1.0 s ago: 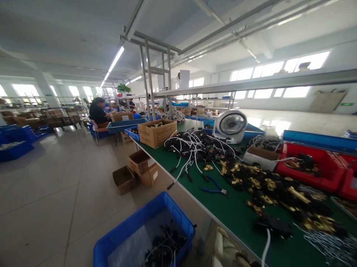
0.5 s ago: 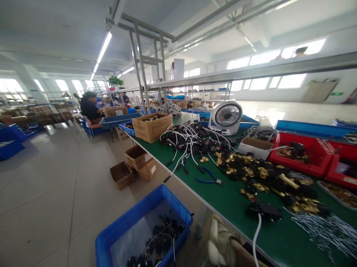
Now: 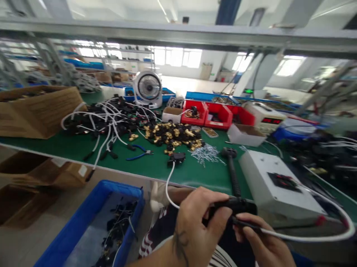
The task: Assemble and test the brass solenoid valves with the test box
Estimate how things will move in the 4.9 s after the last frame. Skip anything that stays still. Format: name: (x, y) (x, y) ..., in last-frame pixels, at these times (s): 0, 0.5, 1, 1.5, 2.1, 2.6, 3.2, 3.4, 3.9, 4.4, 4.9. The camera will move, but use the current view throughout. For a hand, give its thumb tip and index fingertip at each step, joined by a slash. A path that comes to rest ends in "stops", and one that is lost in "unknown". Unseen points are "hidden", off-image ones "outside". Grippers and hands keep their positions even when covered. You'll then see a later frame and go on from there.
black actuator housing with white cable: (176, 159) (176, 159) (176, 159) (176, 159) (180, 161) (192, 173) (236, 212) (240, 214) (242, 220) (274, 242) outside
white test cable with black connector: hidden (311, 232) (314, 234) (316, 237) (265, 242) (294, 238) stops
left hand: (227, 206)/(231, 200) (235, 220)/(241, 216) (238, 225)/(244, 218) (242, 224)/(243, 219) (195, 168)/(188, 160) (198, 177)/(190, 161) (250, 240)/(240, 187) (256, 249)/(243, 189) (251, 249)/(246, 197) outside/(268, 211) outside/(291, 248)

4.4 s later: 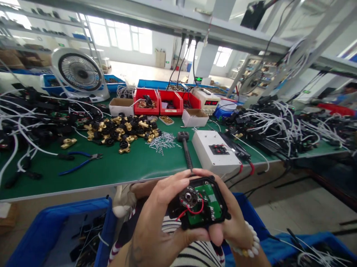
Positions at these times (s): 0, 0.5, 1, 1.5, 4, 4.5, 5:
black actuator housing with white cable: (201, 202) (219, 211) (212, 218) (210, 217) (161, 163) (161, 164) (164, 163)
left hand: (204, 233)/(189, 181) (198, 225)/(205, 204) (190, 208)/(196, 215) (188, 200)/(197, 215) unknown
right hand: (220, 249)/(199, 172) (234, 251)/(202, 186) outside/(203, 190) outside/(198, 190) (154, 173)/(160, 160) (155, 174)/(159, 162) (179, 182)/(175, 167)

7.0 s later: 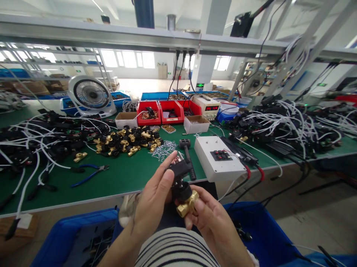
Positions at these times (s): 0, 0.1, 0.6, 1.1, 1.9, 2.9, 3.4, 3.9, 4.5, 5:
black actuator housing with white cable: (178, 169) (179, 170) (185, 179) (195, 174) (209, 184) (202, 177) (202, 177) (195, 174) (212, 184) (183, 176)
brass valve with black collar: (186, 200) (189, 204) (191, 202) (199, 199) (222, 218) (178, 177) (167, 171) (215, 214) (226, 216) (196, 202)
left hand: (169, 165)/(171, 153) (173, 169)/(173, 154) (182, 186)/(179, 159) (197, 203)/(179, 166) (215, 220)/(197, 174) (165, 173)/(185, 161) (153, 166)/(194, 167) (213, 218)/(181, 170) (216, 213)/(195, 176) (193, 205)/(174, 172)
right hand: (196, 198)/(185, 189) (199, 196)/(185, 190) (195, 197)/(188, 186) (208, 197)/(199, 183) (240, 161)/(210, 163) (252, 159)/(219, 148) (240, 195)/(217, 161) (260, 175)/(217, 152) (248, 161)/(211, 168) (204, 140)/(204, 138)

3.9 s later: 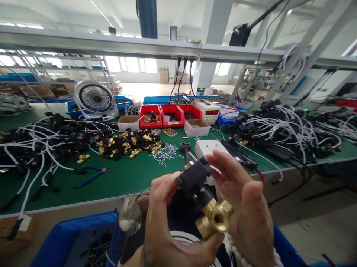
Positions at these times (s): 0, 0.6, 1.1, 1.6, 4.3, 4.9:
black actuator housing with white cable: (194, 177) (210, 186) (182, 179) (193, 178) hidden (157, 171)
brass valve with black collar: (213, 214) (223, 217) (195, 204) (207, 208) hidden (167, 187)
left hand: (211, 220)/(181, 173) (215, 215)/(194, 178) (192, 207)/(174, 174) (201, 212)/(182, 176) unknown
right hand: (253, 177)/(215, 156) (243, 164)/(209, 171) (204, 144)/(204, 141) (206, 135)/(198, 138) (168, 159)/(167, 158) (165, 158)/(166, 157)

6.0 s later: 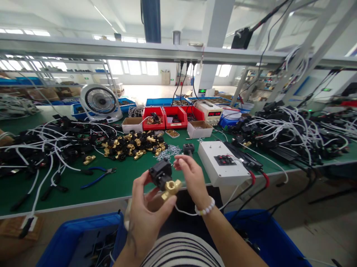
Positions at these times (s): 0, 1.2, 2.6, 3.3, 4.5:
black actuator housing with white cable: (160, 171) (151, 157) (152, 170) stops
brass valve with black collar: (170, 188) (204, 202) (177, 189) (167, 187) (179, 181)
left hand: (171, 193)/(151, 171) (133, 149)/(145, 144) (181, 188)/(180, 180) (176, 186)/(173, 181) (187, 178)/(182, 177)
right hand: (180, 160)/(174, 158) (215, 210)/(202, 187) (181, 196)/(177, 175) (208, 140)/(210, 146) (184, 143)/(185, 142)

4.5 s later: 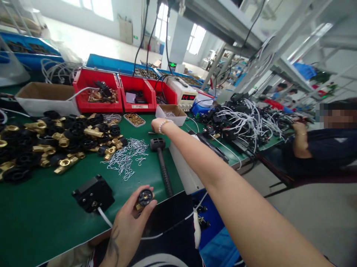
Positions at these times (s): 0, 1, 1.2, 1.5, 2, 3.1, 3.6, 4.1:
brass valve with black collar: (143, 200) (141, 201) (140, 217) outside outside outside outside outside
slim metal driver tool: hidden (145, 122) (147, 136) hidden outside hidden hidden hidden
left hand: (155, 198)/(148, 188) (154, 202)/(149, 192) (156, 217)/(150, 198) outside/(167, 245) outside outside/(160, 256) outside outside
right hand: (151, 134)/(152, 132) (147, 120)/(144, 118) (149, 133)/(143, 134) outside unknown

